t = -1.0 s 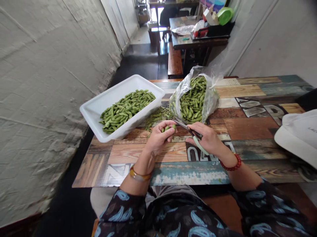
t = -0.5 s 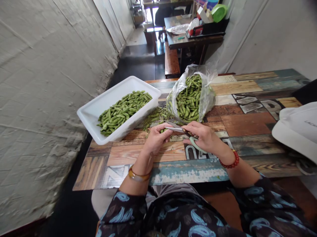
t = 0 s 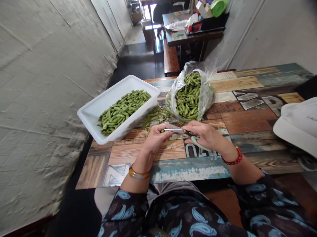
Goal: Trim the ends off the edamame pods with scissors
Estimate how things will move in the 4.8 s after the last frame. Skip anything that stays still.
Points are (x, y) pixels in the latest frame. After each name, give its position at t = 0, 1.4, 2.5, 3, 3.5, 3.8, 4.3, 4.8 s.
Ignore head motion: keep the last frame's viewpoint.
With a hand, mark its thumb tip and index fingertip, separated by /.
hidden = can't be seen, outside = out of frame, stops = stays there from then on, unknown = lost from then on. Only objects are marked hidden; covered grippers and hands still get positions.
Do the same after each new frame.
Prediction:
scissors with pale green handles: (188, 134) (184, 132) (189, 127) (198, 124) (208, 120) (205, 118) (193, 124) (188, 130)
green edamame pod: hidden hidden hidden (196, 140) (192, 136) (190, 134) (168, 125) (161, 125)
left hand: (176, 131)/(176, 132) (170, 125)/(167, 128) (165, 123)/(163, 126) unknown
right hand: (186, 141)/(180, 131) (182, 138)/(178, 127) (184, 133)/(183, 124) (190, 128)/(190, 116) (196, 120)/(196, 109) (195, 122)/(195, 111) (186, 130)/(186, 120) (182, 139)/(180, 126)

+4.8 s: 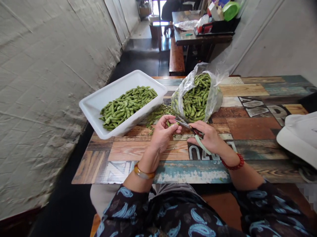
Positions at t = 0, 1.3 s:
left hand: (181, 125)/(174, 119) (184, 128)/(176, 129)

